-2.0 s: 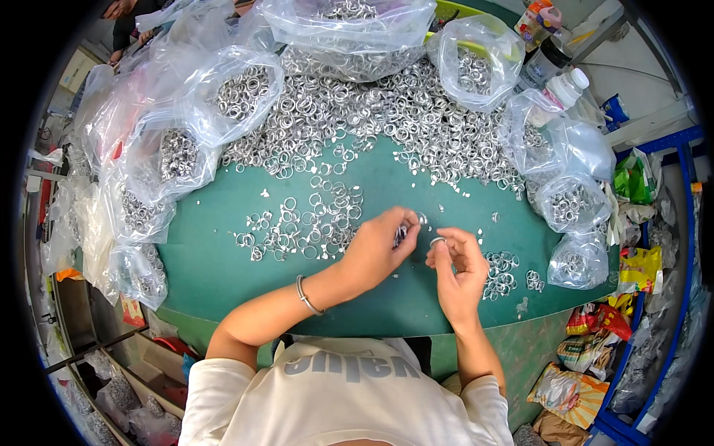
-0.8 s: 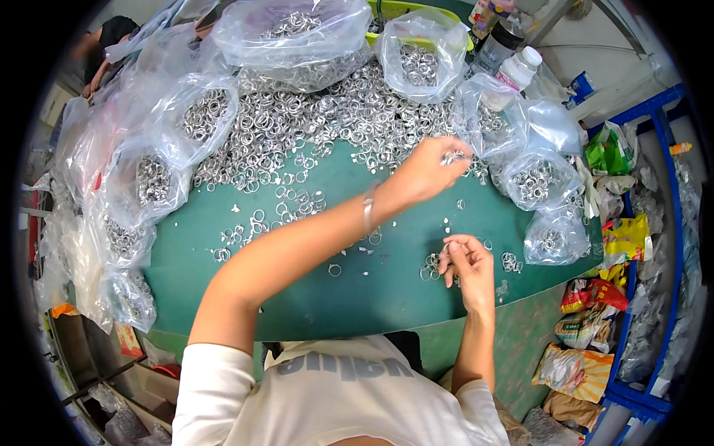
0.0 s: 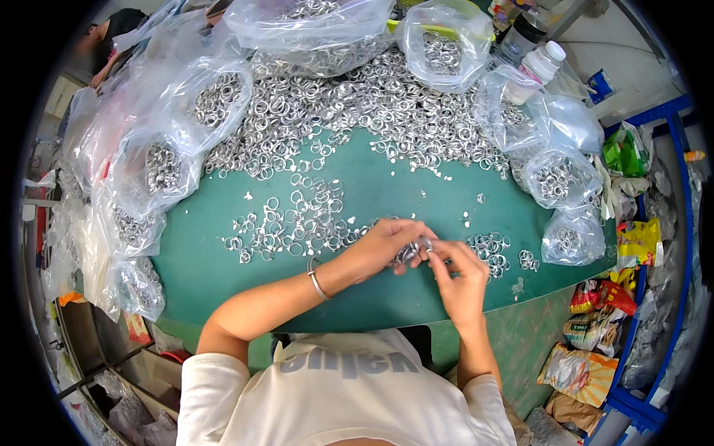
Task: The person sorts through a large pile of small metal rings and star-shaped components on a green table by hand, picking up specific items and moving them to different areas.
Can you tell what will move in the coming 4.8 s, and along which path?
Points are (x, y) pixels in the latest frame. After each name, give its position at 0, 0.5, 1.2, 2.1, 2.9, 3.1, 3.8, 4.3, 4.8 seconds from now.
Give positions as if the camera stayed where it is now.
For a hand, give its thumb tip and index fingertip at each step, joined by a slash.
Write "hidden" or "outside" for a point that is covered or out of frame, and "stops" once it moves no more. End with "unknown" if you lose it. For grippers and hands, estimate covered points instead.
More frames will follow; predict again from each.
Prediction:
handful of silver rings: (407, 252) (355, 249) hidden hidden hidden (320, 249) (320, 261) (327, 272) (334, 284)
silver ring: hidden (395, 225) (413, 222) hidden hidden hidden hidden hidden hidden
silver ring: hidden hidden hidden hidden hidden hidden (358, 239) (448, 244) hidden
left hand: (423, 231)/(432, 243) (374, 250)/(382, 253) (376, 228)/(371, 219) (366, 242)/(361, 231) (345, 250)/(345, 239) (336, 248)/(334, 241) (339, 258)/(352, 251) (342, 250)/(344, 242) (340, 247)/(352, 276)
right hand: (434, 254)/(431, 240) (403, 231)/(404, 218) (419, 224)/(418, 212) (430, 242)/(431, 226) (441, 245)/(443, 238) (377, 243)/(375, 233) (363, 251)/(359, 239) (446, 246)/(449, 237) (358, 264)/(357, 256)

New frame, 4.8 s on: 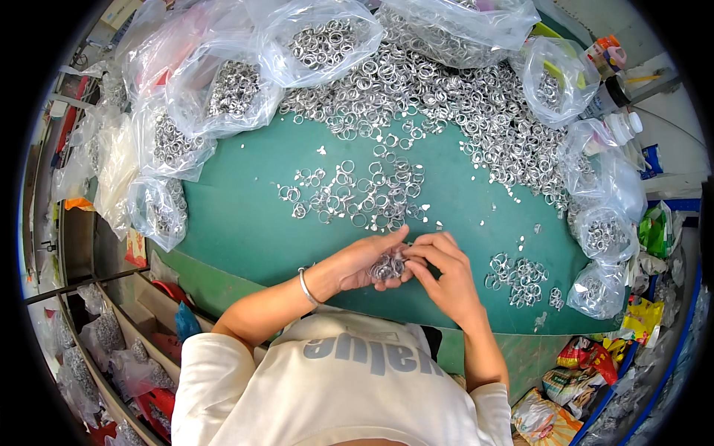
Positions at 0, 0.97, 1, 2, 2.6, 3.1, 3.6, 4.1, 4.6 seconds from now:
handful of silver rings: (388, 266) (367, 284) (365, 280) hidden (374, 254) (369, 265) (372, 248) (389, 248) (402, 257)
small clump of silver rings: hidden hidden hidden hidden (402, 220) (410, 229) (411, 226) (432, 228) (446, 236)
left hand: (406, 232)/(408, 264) (390, 265)/(396, 279) (387, 259)/(393, 272) (372, 215)/(374, 202) (391, 227)/(403, 241) (390, 250)/(399, 258) (391, 248)/(392, 241) (405, 250)/(403, 236) (407, 258)/(409, 247)
right hand: (420, 254)/(422, 246) (398, 239)/(402, 232) (398, 242)/(402, 234) (412, 212)/(412, 200) (414, 236)/(411, 231) (414, 225)/(415, 217) (421, 227)/(420, 220) (439, 241)/(440, 232) (446, 244)/(449, 236)

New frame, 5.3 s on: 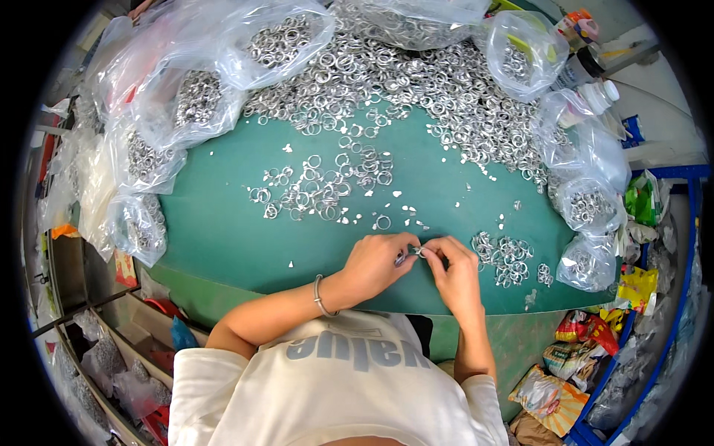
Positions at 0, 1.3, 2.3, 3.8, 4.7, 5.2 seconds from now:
handful of silver rings: (399, 258) (334, 275) (345, 220) (333, 236) (351, 266) (336, 249)
left hand: (409, 257)/(412, 242) (348, 254)/(360, 259) (362, 216)/(368, 212) (359, 229)/(366, 229) (357, 231)/(368, 257) (340, 219)/(354, 230)
right hand: (432, 254)/(436, 248) (358, 200)/(354, 185) (384, 202)/(383, 197) (387, 225)/(383, 221) (372, 195)/(381, 189) (543, 180)/(544, 183)

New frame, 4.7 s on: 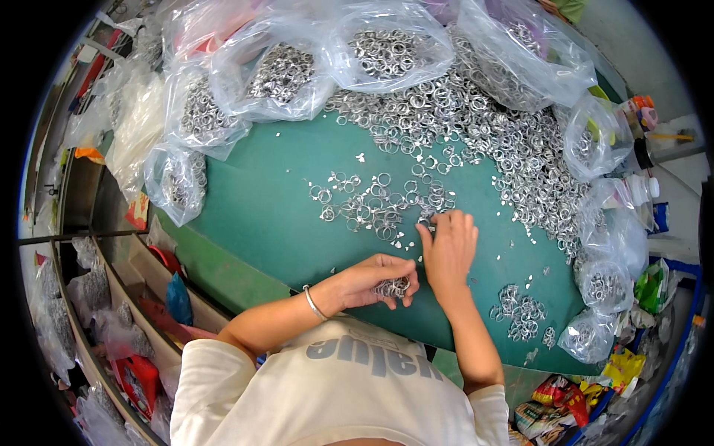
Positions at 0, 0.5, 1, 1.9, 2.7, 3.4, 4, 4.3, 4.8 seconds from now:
handful of silver rings: (392, 288) (383, 269) (389, 280) (391, 265) (389, 265) (247, 214) hidden hidden hidden
left hand: (406, 258)/(409, 284) (393, 241)/(404, 256) (406, 259)/(417, 265) (384, 224)/(422, 242) (389, 232)/(417, 244) (227, 198)/(238, 191) (168, 199)/(167, 185) (201, 208)/(193, 195) (378, 235)/(389, 212)
right hand: (426, 226)/(435, 223) (574, 253)/(573, 255) (453, 231)/(461, 200) (458, 254)/(460, 245) (508, 289)/(513, 288) (446, 279)/(451, 264) (426, 275)/(432, 265) (422, 249)/(429, 225) (448, 244)/(450, 233)

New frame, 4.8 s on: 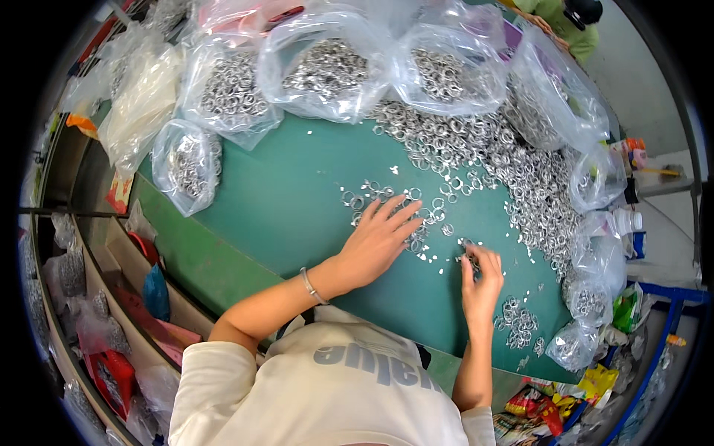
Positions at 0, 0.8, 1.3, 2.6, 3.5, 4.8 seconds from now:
silver ring: hidden (448, 262) (446, 271) (590, 308) hidden hidden
left hand: (403, 245)/(418, 224) (442, 263)/(448, 254) (438, 269)/(446, 260) (424, 266)/(436, 256) (193, 172)/(188, 161) (449, 254)/(460, 247)
right hand: (464, 259)/(467, 249) (452, 265)/(450, 261) (452, 271)/(449, 263) (590, 309)/(596, 305) (459, 287)/(459, 274) (497, 273)/(491, 269)

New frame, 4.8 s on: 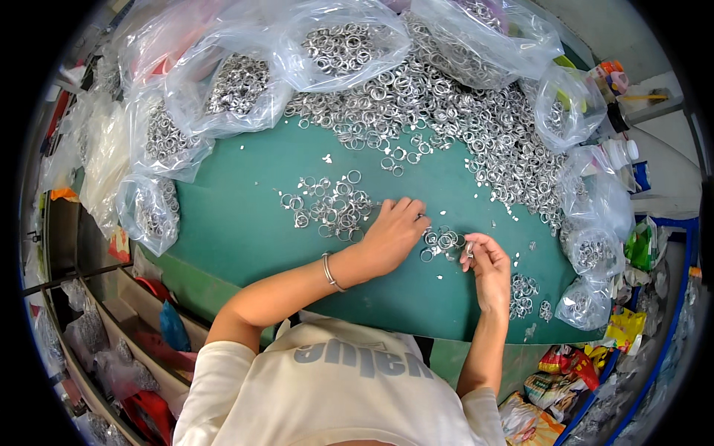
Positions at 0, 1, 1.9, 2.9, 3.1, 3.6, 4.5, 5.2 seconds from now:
small bunch of silver rings: (469, 252) hidden hidden (467, 256) (466, 259) (456, 253) (526, 274) (529, 269)
left hand: (414, 231)/(425, 222) (423, 243)/(428, 233) (425, 247)/(428, 234) (436, 250)/(433, 246) (439, 255)/(439, 255) (426, 250)/(436, 243) (420, 244)/(430, 248) (414, 250)/(422, 242)
right hand: (473, 242)/(465, 239) (467, 246)/(469, 238) (470, 234)/(468, 245) (452, 248)/(451, 252) (453, 245)/(452, 248) (466, 243)/(454, 238) (528, 269)/(526, 263) (528, 267)/(525, 260)

